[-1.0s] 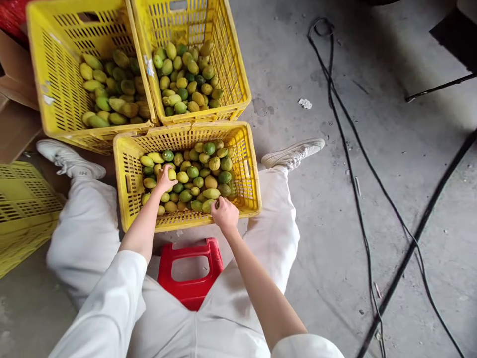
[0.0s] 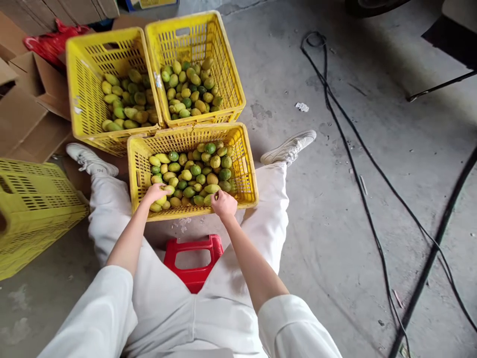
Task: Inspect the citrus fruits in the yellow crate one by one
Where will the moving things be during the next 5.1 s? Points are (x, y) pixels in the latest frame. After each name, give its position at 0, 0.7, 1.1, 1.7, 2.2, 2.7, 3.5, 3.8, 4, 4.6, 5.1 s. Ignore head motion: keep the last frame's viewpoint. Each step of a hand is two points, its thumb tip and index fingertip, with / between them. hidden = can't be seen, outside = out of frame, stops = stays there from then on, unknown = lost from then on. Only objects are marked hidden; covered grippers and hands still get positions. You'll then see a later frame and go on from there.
large yellow lemon: (161, 199) (167, 223) (157, 225) (160, 235) (160, 225) (156, 223) (164, 223) (164, 236) (168, 223) (161, 219) (159, 221)
yellow-green lemon: (209, 200) (199, 214) (197, 223) (198, 217) (198, 217) (207, 223) (207, 220) (211, 231) (208, 222) (201, 226) (208, 226)
left hand: (173, 192)/(167, 188) (154, 213)/(162, 212) (144, 213)/(157, 211) (155, 231)/(156, 214) (152, 225)/(160, 209) (143, 223)/(154, 208) (153, 219)/(159, 211) (154, 222)/(164, 219) (155, 223)/(164, 206) (150, 220)/(159, 203) (148, 220)/(155, 211)
right hand: (215, 194)/(214, 197) (199, 204)/(202, 202) (200, 218)/(197, 208) (200, 219)/(197, 206) (204, 219)/(202, 201) (215, 213)/(208, 207) (215, 221)/(210, 203) (209, 228)/(210, 219) (219, 217)/(210, 205) (210, 221)/(205, 208) (210, 221)/(213, 202)

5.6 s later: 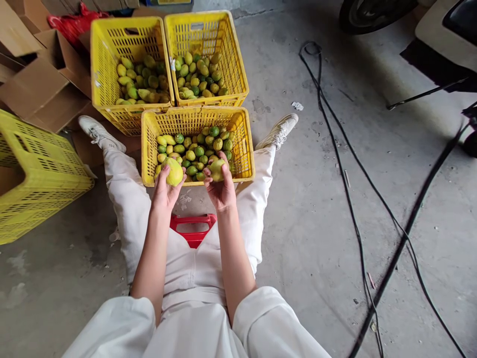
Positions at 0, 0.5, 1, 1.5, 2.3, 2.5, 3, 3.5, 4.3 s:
large yellow lemon: (173, 172) (170, 166) (174, 170) (182, 179) (172, 166) (169, 167) (175, 166) (180, 173) (179, 172)
left hand: (168, 163)/(172, 160) (163, 160)/(167, 153) (162, 163)/(173, 157) (174, 164)/(185, 166) (162, 163)/(172, 153) (153, 160)/(172, 155) (165, 163)/(172, 150) (171, 167)/(177, 160) (169, 166)/(179, 159)
right hand: (220, 164)/(221, 155) (218, 167)/(220, 150) (222, 160)/(215, 152) (220, 165)/(221, 158) (225, 160)/(217, 152) (222, 162)/(214, 154) (225, 161)/(215, 151) (221, 160)/(211, 161) (217, 163)/(215, 154)

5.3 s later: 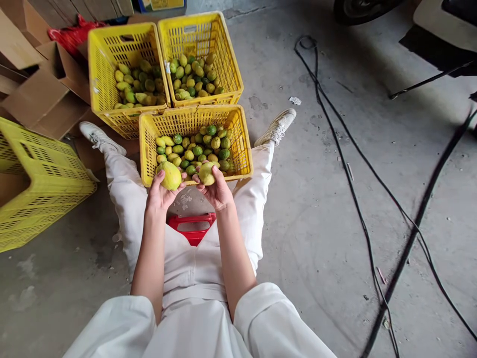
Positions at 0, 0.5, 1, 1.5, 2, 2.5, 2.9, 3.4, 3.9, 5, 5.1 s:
large yellow lemon: (170, 176) (179, 167) (185, 177) (184, 177) (172, 169) (179, 184) (173, 192) (171, 194) (178, 209) hidden hidden
yellow-green lemon: (208, 173) (214, 162) (218, 169) (212, 174) (207, 166) (207, 185) (205, 189) (174, 49) hidden hidden hidden
left hand: (166, 167)/(170, 166) (171, 165)/(175, 153) (176, 171)/(184, 160) (183, 164)/(187, 166) (165, 161)/(170, 158) (179, 174)/(180, 175) (170, 183)/(172, 183) (167, 187)/(168, 186) (174, 200)/(180, 201) (140, 148)/(145, 148) (156, 155)/(158, 155)
right hand: (208, 166)/(206, 162) (222, 160)/(219, 149) (229, 157)/(218, 156) (209, 163)/(210, 163) (211, 165)/(208, 150) (209, 176)/(210, 176) (205, 183)/(208, 182) (255, 92)/(236, 78) (203, 190)/(203, 181) (201, 180)/(206, 180) (205, 172)/(208, 174)

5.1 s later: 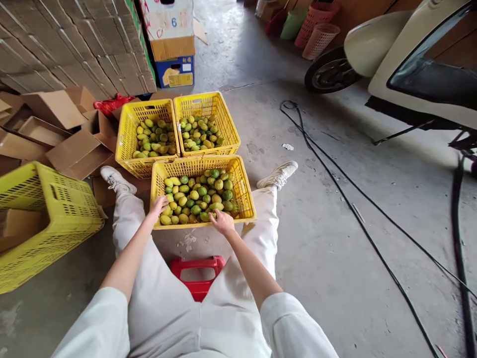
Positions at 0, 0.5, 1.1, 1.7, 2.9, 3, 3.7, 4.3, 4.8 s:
large pear-shaped yellow-green lemon: hidden hidden hidden (198, 206) (182, 238) (183, 235) (176, 246) (171, 235) (172, 233)
small yellowish lemon: hidden hidden hidden (202, 193) (219, 230) (216, 228) (220, 231) (213, 227) (212, 232)
left hand: (166, 197)/(167, 196) (179, 218)/(175, 204) (179, 213)/(177, 204) (202, 207)/(201, 198) (184, 229)/(183, 228) (183, 228)/(186, 223) (175, 235)/(180, 229) (163, 228)/(170, 223) (166, 224)/(175, 220)
right hand: (210, 214)/(213, 216) (212, 212)/(215, 204) (202, 211)/(202, 206) (200, 194)/(200, 188) (227, 218)/(215, 227) (224, 219)/(216, 222) (228, 222)/(213, 228) (218, 222)/(213, 219) (215, 223)/(213, 220)

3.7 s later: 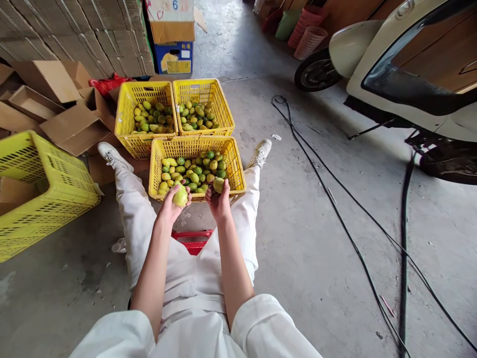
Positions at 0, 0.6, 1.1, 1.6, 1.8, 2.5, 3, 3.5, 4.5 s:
large pear-shaped yellow-green lemon: (180, 196) (175, 187) (176, 187) (179, 189) (181, 187) (186, 190) (188, 187) (184, 186) (177, 190)
small yellowish lemon: (218, 185) (212, 184) (211, 186) (213, 184) (211, 183) (210, 185) (213, 186) (213, 187) (224, 193)
left hand: (180, 185)/(183, 183) (169, 181)/(175, 178) (171, 179)/(179, 177) (178, 184)/(177, 179) (178, 184)/(180, 177) (188, 187)/(187, 176) (190, 189)/(186, 176) (182, 186)/(183, 177) (170, 180)/(178, 178)
right hand: (226, 176)/(212, 184) (216, 178)/(212, 177) (214, 177)/(212, 177) (209, 182)/(213, 178) (212, 177)/(211, 172) (212, 181)/(212, 175) (208, 182)/(211, 181) (211, 182)/(211, 180) (229, 176)/(225, 189)

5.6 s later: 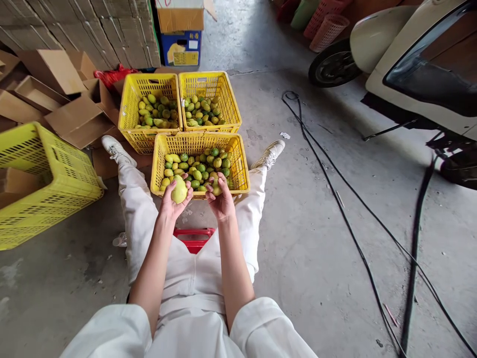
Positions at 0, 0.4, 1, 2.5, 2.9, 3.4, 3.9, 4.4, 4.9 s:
large pear-shaped yellow-green lemon: (179, 190) (180, 185) (177, 192) (182, 188) (175, 193) (175, 192) (177, 187) (184, 186) (190, 186)
right hand: (217, 179)/(220, 175) (227, 180)/(222, 174) (220, 176)/(216, 183) (219, 178)/(220, 175) (222, 177)/(220, 181) (216, 178)/(219, 183) (215, 177)/(218, 176) (212, 178)/(212, 172) (217, 176)/(213, 176)

